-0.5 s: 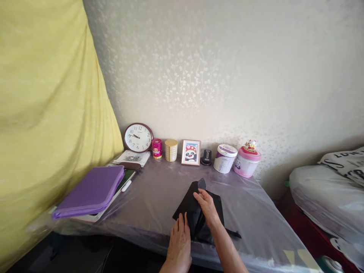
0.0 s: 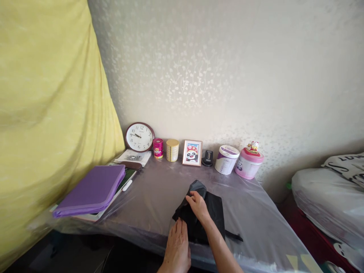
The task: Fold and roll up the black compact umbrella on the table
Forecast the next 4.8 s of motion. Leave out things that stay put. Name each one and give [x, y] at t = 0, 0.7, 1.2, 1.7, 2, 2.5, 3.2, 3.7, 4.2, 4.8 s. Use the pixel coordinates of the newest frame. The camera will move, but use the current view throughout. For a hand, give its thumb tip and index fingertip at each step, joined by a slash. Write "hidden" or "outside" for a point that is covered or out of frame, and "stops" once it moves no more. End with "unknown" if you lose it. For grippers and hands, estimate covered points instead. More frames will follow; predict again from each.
left hand: [183, 247]/[184, 221] [189, 247]/[191, 218] [187, 250]/[191, 216] [182, 255]/[190, 216] [181, 253]/[191, 215] [181, 252]/[189, 214] [187, 252]/[186, 219] [182, 241]/[181, 220] [194, 236]/[194, 217] [188, 246]/[192, 214]
right hand: [187, 196]/[187, 194] [184, 206]/[179, 208] [188, 194]/[185, 195] [202, 182]/[199, 185] [223, 202]/[222, 202] unknown

